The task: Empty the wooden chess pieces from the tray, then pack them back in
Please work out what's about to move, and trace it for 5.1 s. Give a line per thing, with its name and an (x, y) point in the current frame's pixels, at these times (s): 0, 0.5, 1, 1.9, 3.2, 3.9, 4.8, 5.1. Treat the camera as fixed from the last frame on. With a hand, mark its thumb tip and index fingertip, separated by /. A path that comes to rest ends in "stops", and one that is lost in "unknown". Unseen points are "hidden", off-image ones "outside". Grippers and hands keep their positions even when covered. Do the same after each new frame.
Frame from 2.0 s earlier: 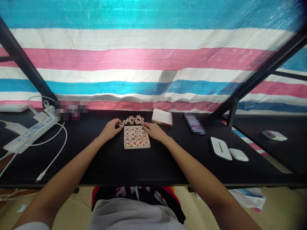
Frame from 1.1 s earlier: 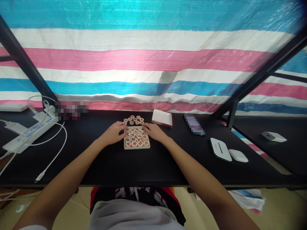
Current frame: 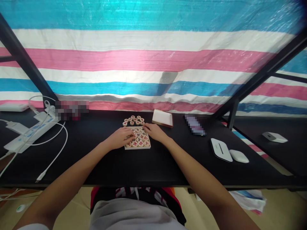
round wooden chess piece: hidden (131, 133) (124, 125) (125, 124) stops
round wooden chess piece: hidden hidden hidden hidden (127, 132) (127, 132) (125, 125) (121, 125)
left hand: (136, 138)/(135, 139) (135, 135)/(134, 135) (125, 128)/(125, 124) (121, 127)/(127, 125) (129, 131)/(129, 132) (131, 134)/(131, 133) (126, 127)/(124, 126) (122, 126)/(119, 126)
right hand: (143, 127)/(142, 129) (144, 127)/(142, 129) (144, 127)/(143, 129) (144, 127)/(143, 129) (143, 136)/(141, 127) (143, 133)/(137, 134) (145, 123)/(143, 126) (144, 128)/(140, 129)

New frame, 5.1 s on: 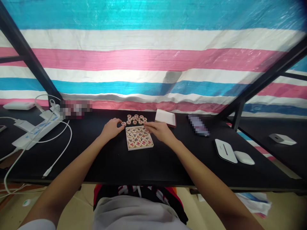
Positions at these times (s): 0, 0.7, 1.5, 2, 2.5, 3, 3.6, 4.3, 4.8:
round wooden chess piece: (131, 145) (131, 145) (131, 145) (131, 145) (130, 144) (129, 139) (126, 126) stops
left hand: (124, 125)/(122, 125) (124, 127)/(123, 126) (124, 127)/(123, 125) (124, 126)/(123, 122) (132, 149)/(130, 144) (132, 142)/(131, 140) (129, 128)/(127, 127) (130, 129)/(130, 124) (129, 128)/(129, 123)
right hand: (146, 128)/(142, 128) (154, 215)/(149, 213) (153, 204)/(147, 202) (151, 202)/(145, 202) (167, 229)/(152, 215) (146, 128)/(146, 127) (146, 128)/(145, 130) stops

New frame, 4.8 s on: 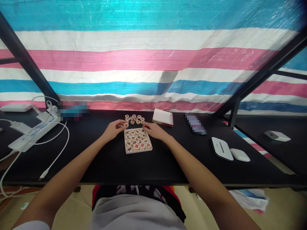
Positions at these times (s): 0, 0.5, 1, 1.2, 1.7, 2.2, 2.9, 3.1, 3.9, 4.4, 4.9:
round wooden chess piece: (136, 146) (136, 146) (136, 146) (136, 146) (136, 146) (136, 146) (126, 126) (125, 127) (122, 128) (124, 126) (125, 126)
left hand: (127, 128)/(127, 123) (127, 126)/(127, 126) (126, 127)/(127, 123) (126, 127)/(126, 123) (125, 127)/(127, 125) (138, 150)/(140, 147) (126, 129)/(128, 123) (125, 128)/(126, 125) (122, 131)/(123, 131) (125, 127)/(126, 127) (141, 150)/(145, 147)

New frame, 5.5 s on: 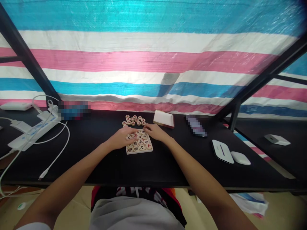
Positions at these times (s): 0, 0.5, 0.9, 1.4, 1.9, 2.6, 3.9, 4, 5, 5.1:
round wooden chess piece: (133, 135) (121, 130) hidden hidden hidden hidden hidden hidden hidden hidden
round wooden chess piece: (149, 146) (149, 146) (149, 146) (148, 145) (148, 145) (147, 144) (130, 134) (131, 134) (120, 128) (121, 127)
left hand: (136, 138)/(139, 133) (124, 132)/(122, 132) (125, 129)/(127, 127) (147, 156)/(152, 150) (146, 153)/(150, 148) (146, 155)/(150, 150) (133, 137)/(134, 137) (133, 137)/(135, 134) (122, 129)/(121, 129) (123, 128)/(123, 129)

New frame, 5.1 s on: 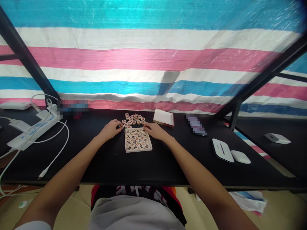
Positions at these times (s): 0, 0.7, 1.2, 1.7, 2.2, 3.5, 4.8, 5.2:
round wooden chess piece: hidden hidden hidden (128, 131) (128, 132) (126, 132) (122, 127) (122, 127)
left hand: (123, 128)/(122, 128) (128, 133)/(129, 132) (128, 133)/(132, 131) (128, 132)/(128, 132) (128, 133)/(131, 132) (129, 134)/(127, 132) (128, 127)/(129, 127) (127, 131)/(126, 129)

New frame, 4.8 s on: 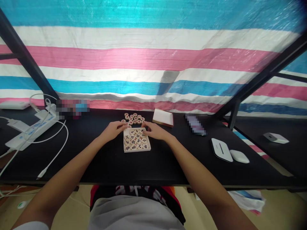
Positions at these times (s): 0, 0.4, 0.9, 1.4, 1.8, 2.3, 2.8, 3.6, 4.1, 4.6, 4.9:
right hand: (144, 132)/(143, 130) (144, 132)/(142, 130) (144, 132)/(143, 129) (145, 132)/(143, 129) (146, 132)/(143, 129) (146, 132)/(144, 130) (146, 132)/(144, 130) (146, 131)/(144, 130) (145, 131)/(144, 130) (137, 131)/(133, 128) (136, 131)/(131, 128)

